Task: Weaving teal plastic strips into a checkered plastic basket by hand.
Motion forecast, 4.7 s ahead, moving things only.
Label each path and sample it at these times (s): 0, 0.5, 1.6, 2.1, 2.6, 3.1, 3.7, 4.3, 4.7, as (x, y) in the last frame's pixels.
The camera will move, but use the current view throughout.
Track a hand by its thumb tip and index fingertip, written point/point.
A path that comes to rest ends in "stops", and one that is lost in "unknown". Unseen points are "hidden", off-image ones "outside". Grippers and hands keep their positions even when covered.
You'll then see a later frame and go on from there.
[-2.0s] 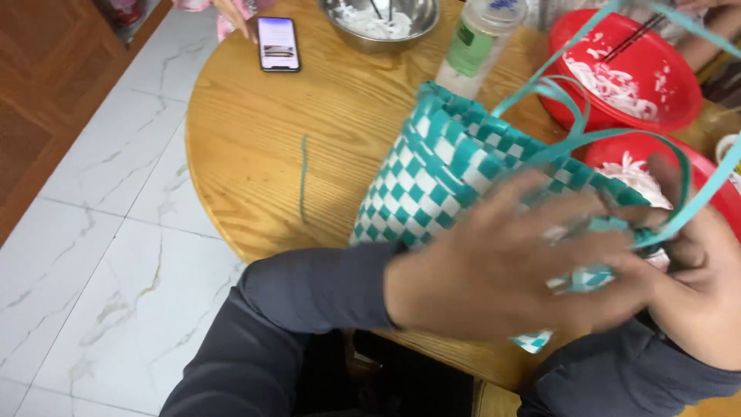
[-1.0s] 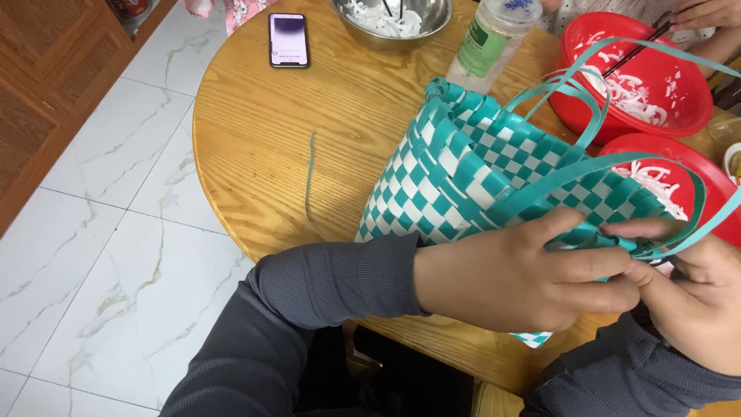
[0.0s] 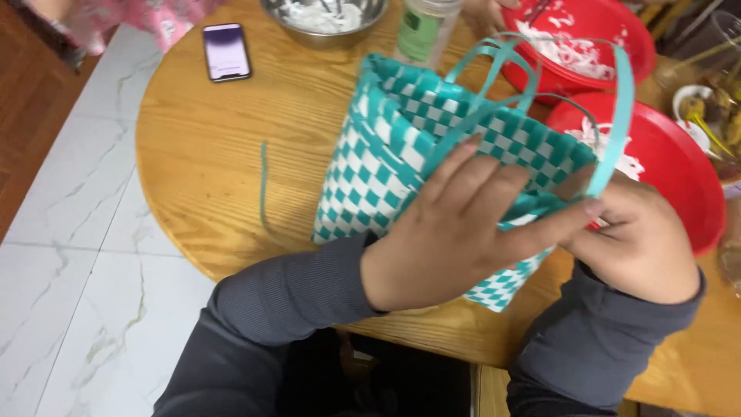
teal and white checkered woven basket: (440, 174) (453, 176) (455, 180) (451, 180) (444, 179) (444, 177) (448, 176) stops
long light teal plastic strip: (623, 104) (624, 105) (646, 82) (646, 99) (649, 100) (643, 97) (649, 97) (656, 96) (666, 98)
left hand: (527, 192)/(588, 200) (514, 248)/(585, 207) (527, 227)/(510, 240) (513, 213)/(506, 225) (521, 211)/(516, 225) (511, 211)/(503, 228) (519, 213)/(505, 229) (501, 206)/(492, 217) (502, 204)/(495, 217)
right hand: (554, 218)/(560, 222) (539, 221)/(547, 219) (533, 188)/(537, 185) (532, 187)/(540, 184) (535, 187)/(543, 183) (535, 187)/(544, 182) (534, 189)/(547, 184) (540, 186)/(555, 182) (536, 193)/(547, 187)

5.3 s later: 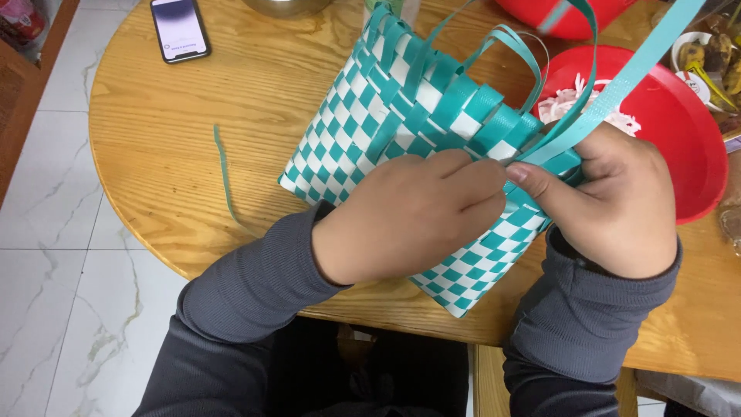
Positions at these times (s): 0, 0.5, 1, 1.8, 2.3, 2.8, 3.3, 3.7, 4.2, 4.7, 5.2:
teal and white checkered woven basket: (419, 153) (422, 153) (422, 153) (423, 154) (422, 155) (422, 152) (435, 156) (440, 160) (419, 169) (415, 171) (410, 169)
long light teal plastic strip: (654, 49) (642, 47) (637, 41) (641, 43) (649, 43) (661, 34) (662, 35) (657, 41) (628, 34) (620, 32) (622, 34)
left hand: (476, 184)/(470, 209) (487, 192)/(479, 207) (493, 236)/(477, 214) (501, 212)/(466, 216) (494, 201)/(464, 200) (470, 194)/(467, 205) (458, 187)/(456, 220) (478, 205)/(459, 227) (449, 254)/(431, 246) (481, 238)/(441, 218) (463, 241)/(422, 230)
right hand: (515, 169)/(529, 159) (515, 167)/(533, 160) (515, 171)/(529, 160) (514, 171)/(530, 162) (514, 171)/(528, 165) (520, 168)/(531, 158) (535, 156)/(539, 142) (535, 148)/(541, 143) (510, 159)/(518, 151) (509, 166)/(520, 146) (514, 158)/(515, 154)

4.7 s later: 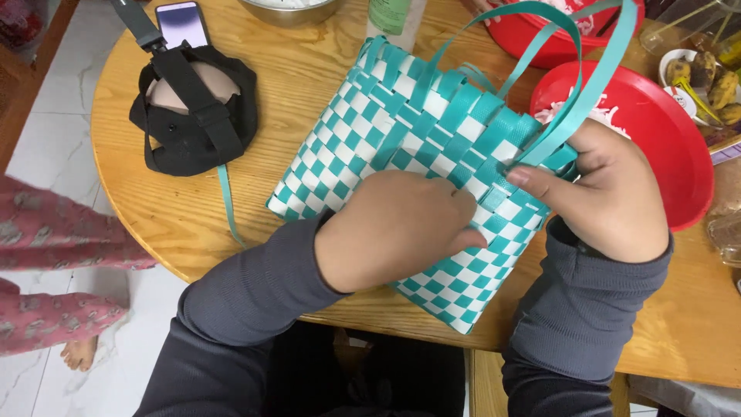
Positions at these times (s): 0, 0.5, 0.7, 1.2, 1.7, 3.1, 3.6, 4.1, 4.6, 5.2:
teal and white checkered woven basket: (419, 176) (414, 174) (418, 175) (426, 167) (456, 146) (449, 191) (469, 175) (453, 167) (458, 162) (463, 134)
long light teal plastic strip: (616, 49) (617, 50) (628, 51) (626, 49) (664, 52) (582, 59) (510, 195) (541, 117) (489, 79) (473, 50)
left hand: (483, 242)/(443, 222) (465, 245)/(425, 234) (450, 255)/(425, 234) (473, 249)/(449, 217) (467, 206)/(452, 201) (455, 183)/(476, 36) (419, 149)/(450, 129) (430, 203)/(454, 133) (447, 147)/(453, 96) (400, 137)/(402, 96)
right hand: (511, 172)/(521, 153) (516, 165)/(517, 161) (517, 167)/(518, 163) (517, 161)/(528, 152) (525, 153)/(533, 130) (532, 277)/(555, 183) (597, 220)/(563, 234) (630, 148)/(680, 97) (627, 207)/(639, 119) (529, 200)/(625, 123)

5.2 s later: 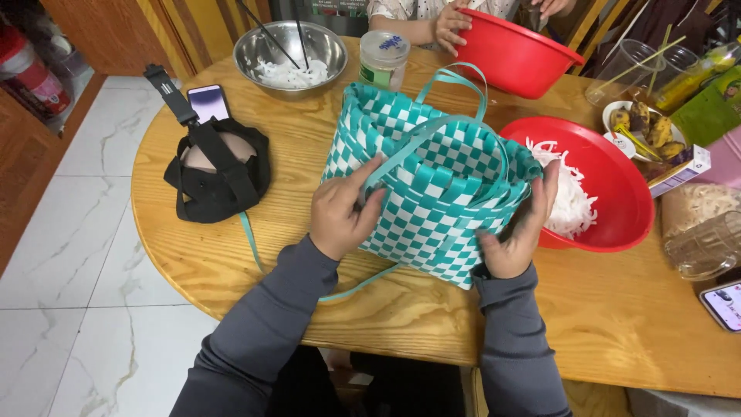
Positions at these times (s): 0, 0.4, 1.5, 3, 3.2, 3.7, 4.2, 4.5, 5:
long light teal plastic strip: (423, 130) (438, 148) (441, 154) stops
left hand: (379, 189)/(378, 160) (374, 198)/(374, 156) (377, 220)/(375, 175) stops
right hand: (482, 233)/(543, 173) (464, 243)/(533, 192) (706, 284)/outside outside outside outside outside outside (733, 302)/outside

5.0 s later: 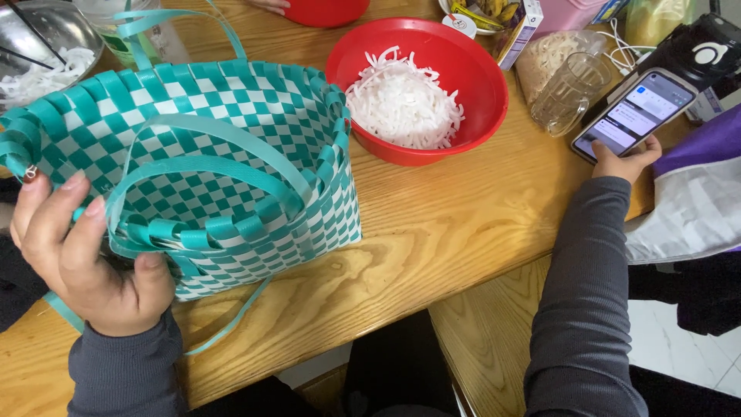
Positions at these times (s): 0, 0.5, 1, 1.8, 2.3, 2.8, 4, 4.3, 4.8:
teal and white checkered woven basket: (195, 180) (194, 178) (197, 188) (138, 248) (145, 236) (201, 219) outside outside outside
long light teal plastic strip: (182, 122) (182, 122) (182, 122) (182, 122) (182, 122) (269, 172) outside outside outside
left hand: (148, 261)/(103, 205) (144, 259)/(102, 205) (157, 261)/(120, 206) (141, 296)/(78, 216) (177, 281)/(122, 228) (236, 305)/(190, 279) outside outside outside
right hand: (598, 140)/(647, 135) (615, 136)/(644, 133) (635, 153)/(681, 166) (433, 265)/(432, 250) (432, 266)/(423, 254) (435, 267)/(427, 255) outside outside outside

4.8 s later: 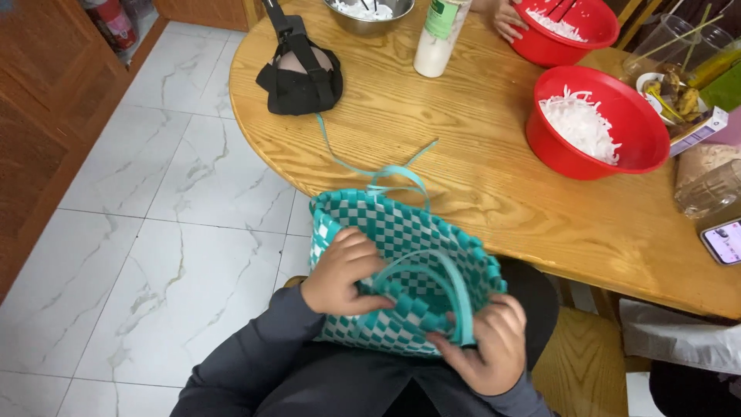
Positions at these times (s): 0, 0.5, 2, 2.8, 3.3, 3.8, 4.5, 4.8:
teal and white checkered woven basket: (403, 273) (392, 268) (446, 270) (447, 262) (447, 267) (451, 252) (419, 244) (422, 251)
long light teal plastic strip: (426, 254) (411, 250) (444, 265) (447, 295) (447, 299) (462, 233) (419, 201) (417, 196)
left hand: (396, 308)/(386, 272) (378, 307)/(362, 274) (385, 286)/(405, 282) (348, 241)/(350, 246) (342, 277)/(341, 281) (324, 300)/(320, 304) (332, 232)/(322, 240) (319, 263)/(312, 273)
right hand: (428, 338)/(451, 321) (421, 321)/(451, 280) (499, 303)/(490, 300) (521, 291)/(507, 293) (518, 299)/(495, 297) (514, 279)/(510, 278) (482, 235)/(477, 239) (482, 243)/(475, 250)

